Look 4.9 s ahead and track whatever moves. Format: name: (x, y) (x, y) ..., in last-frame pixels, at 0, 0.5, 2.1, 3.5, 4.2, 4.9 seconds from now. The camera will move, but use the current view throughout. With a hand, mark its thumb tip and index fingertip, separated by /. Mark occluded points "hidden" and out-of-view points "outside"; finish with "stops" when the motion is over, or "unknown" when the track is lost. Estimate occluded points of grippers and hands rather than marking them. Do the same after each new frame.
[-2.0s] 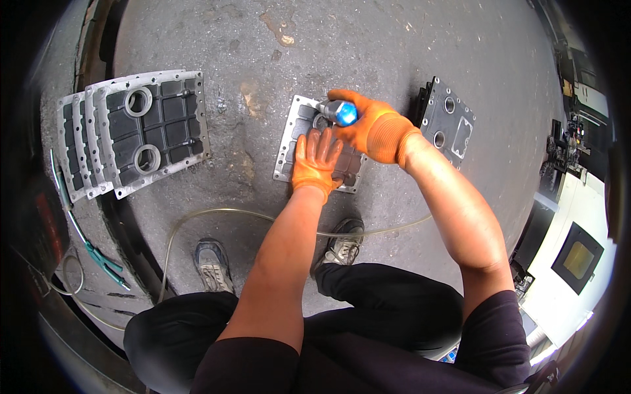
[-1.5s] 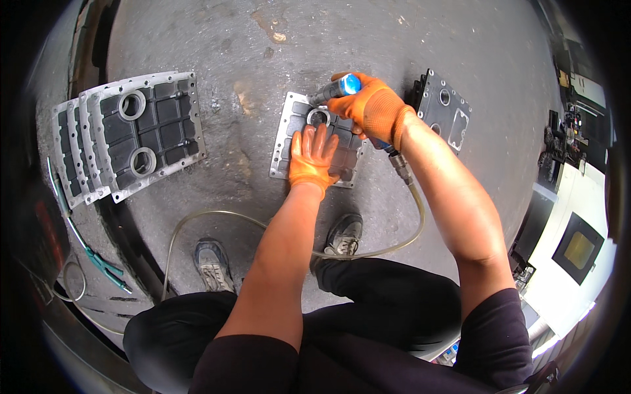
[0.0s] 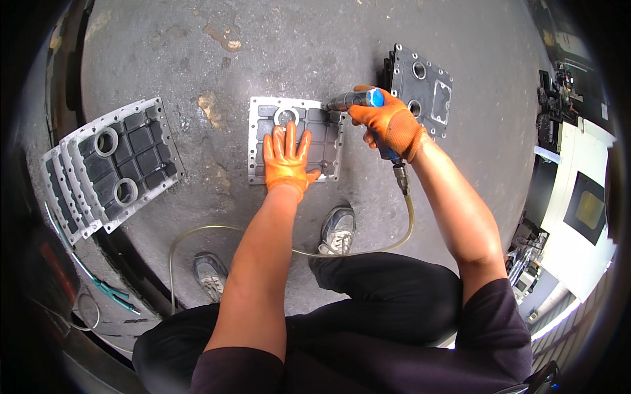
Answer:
blue and grey pneumatic tool with air hose: (365, 101) (361, 104) (383, 180) (376, 165) (267, 125) (257, 105)
grey metal cover plate with two round holes: (296, 141) hidden (288, 131) (288, 134) (291, 135) hidden
right hand: (351, 113)/(354, 96) (351, 119)/(357, 103) (376, 195)/(378, 167) (363, 178)/(367, 155) (267, 155)/(255, 114) (255, 134)/(245, 110)

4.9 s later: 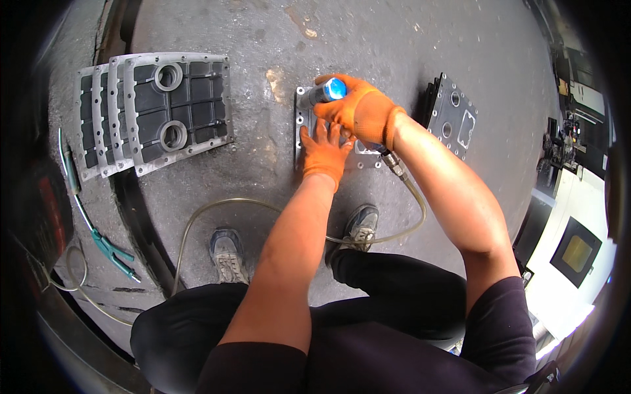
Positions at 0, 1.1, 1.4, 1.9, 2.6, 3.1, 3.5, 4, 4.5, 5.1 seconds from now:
blue and grey pneumatic tool with air hose: (330, 92) (401, 146) (414, 191) (410, 193) (399, 199) (406, 194) (400, 195) (402, 190) (422, 178) (422, 148)
grey metal cover plate with two round holes: hidden (336, 129) (334, 127) (361, 132) (453, 115) stops
grey metal cover plate with two round holes: (181, 106) (181, 106) (181, 106) (181, 106) (181, 106) (172, 108) (171, 105) (307, 141) (337, 154) (334, 154)
right hand: (324, 116)/(315, 93) (397, 169)/(392, 136) (407, 199)/(411, 179) (407, 198)/(408, 182) (395, 206)/(402, 184) (402, 203)/(405, 181) (394, 203)/(403, 180) (397, 200)/(405, 181) (415, 184)/(417, 168) (414, 152)/(413, 141)

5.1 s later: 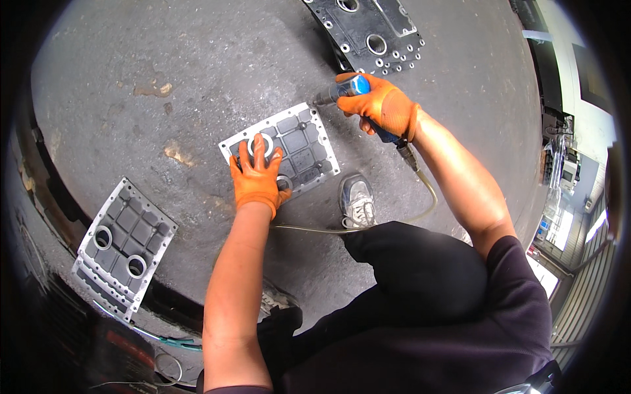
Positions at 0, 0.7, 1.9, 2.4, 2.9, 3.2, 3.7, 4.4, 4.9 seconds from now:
blue and grey pneumatic tool with air hose: (350, 90) (356, 108) (345, 122) (344, 116) (363, 133) (364, 121) (360, 135) (372, 148) (371, 172)
right hand: (340, 105)/(338, 87) (346, 123)/(346, 104) (341, 139)/(333, 111) (339, 136)/(334, 107) (355, 150)/(352, 126) (356, 137)/(352, 118) (355, 156)/(350, 129) (363, 164)/(360, 142) (366, 190)/(359, 161)

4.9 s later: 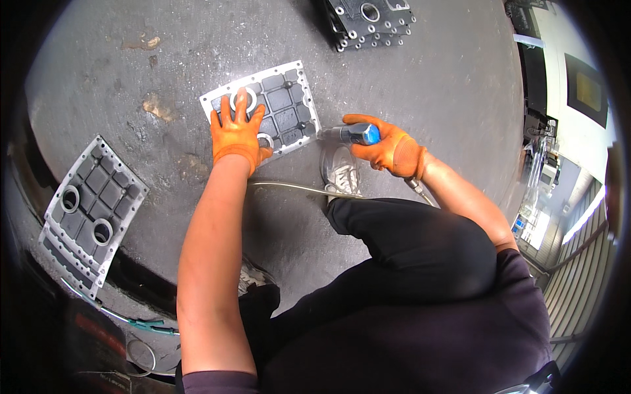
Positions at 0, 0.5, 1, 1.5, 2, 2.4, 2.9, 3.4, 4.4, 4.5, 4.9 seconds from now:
blue and grey pneumatic tool with air hose: (359, 134) (360, 131) (351, 140) (337, 147) (332, 155) (318, 161) (307, 166) (295, 176) (261, 179) stops
right hand: (354, 151)/(345, 123) (353, 148)/(347, 124) (346, 157)/(340, 128) (333, 165)/(325, 133) (333, 171)/(317, 140) (318, 177)/(299, 146) (319, 179)/(290, 154) (300, 191)/(271, 166) (271, 197)/(245, 175) stops

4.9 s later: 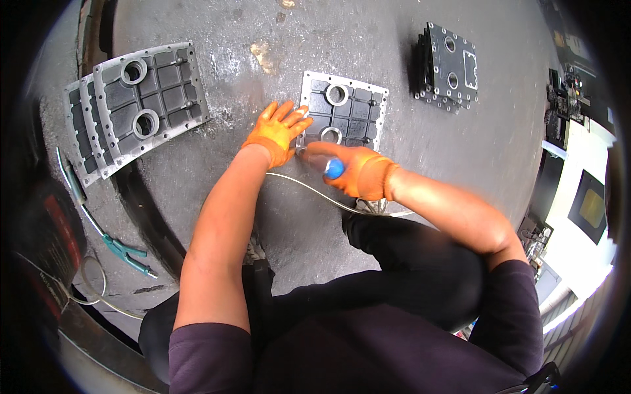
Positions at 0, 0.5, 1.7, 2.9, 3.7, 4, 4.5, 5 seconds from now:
blue and grey pneumatic tool with air hose: (327, 164) (345, 140) (332, 141) (331, 126) (328, 93) (347, 80) (336, 63) (360, 62)
left hand: (290, 147)/(306, 119) (342, 157)/(337, 140) (317, 138)/(329, 122) (353, 141)/(342, 121) (358, 153)/(352, 126) stops
right hand: (327, 179)/(311, 150) (341, 157)/(330, 125) (333, 154)/(316, 121) (329, 142)/(321, 110) (329, 114)/(319, 87) (342, 102)/(333, 73) (328, 80)/(323, 57) (349, 75)/(346, 58)

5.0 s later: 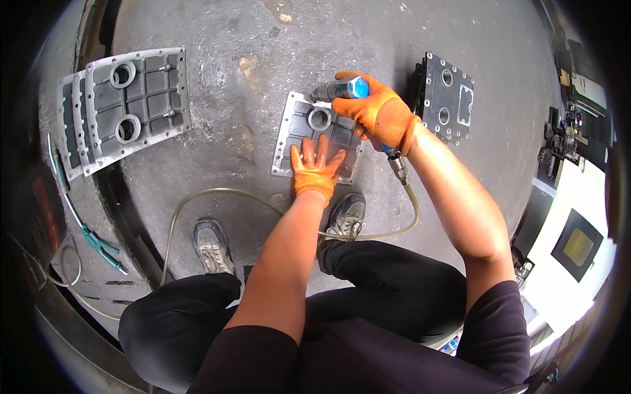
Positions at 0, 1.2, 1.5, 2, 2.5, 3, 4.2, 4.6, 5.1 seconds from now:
blue and grey pneumatic tool with air hose: (348, 91) (356, 95) (343, 95) (377, 107) (368, 107) (397, 116) (398, 166) (408, 171) (403, 172)
grey metal cover plate with two round holes: (319, 139) (319, 142) (319, 142) (319, 141) (319, 144) (317, 144) (320, 143) (362, 126) (315, 107)
left hand: (336, 175)/(341, 151) (336, 178)/(342, 155) (336, 178)/(341, 156) (334, 177)/(338, 155) (333, 178)/(337, 156) (331, 179)/(337, 155) (300, 125)/(297, 108) (324, 120)/(352, 102) (298, 147)/(311, 128)
right hand: (333, 104)/(336, 84) (347, 110)/(345, 92) (331, 112)/(330, 88) (366, 119)/(367, 99) (358, 118)/(359, 101) (387, 125)/(388, 109) (391, 174)/(393, 159) (400, 177)/(401, 163) (394, 180)/(397, 162)

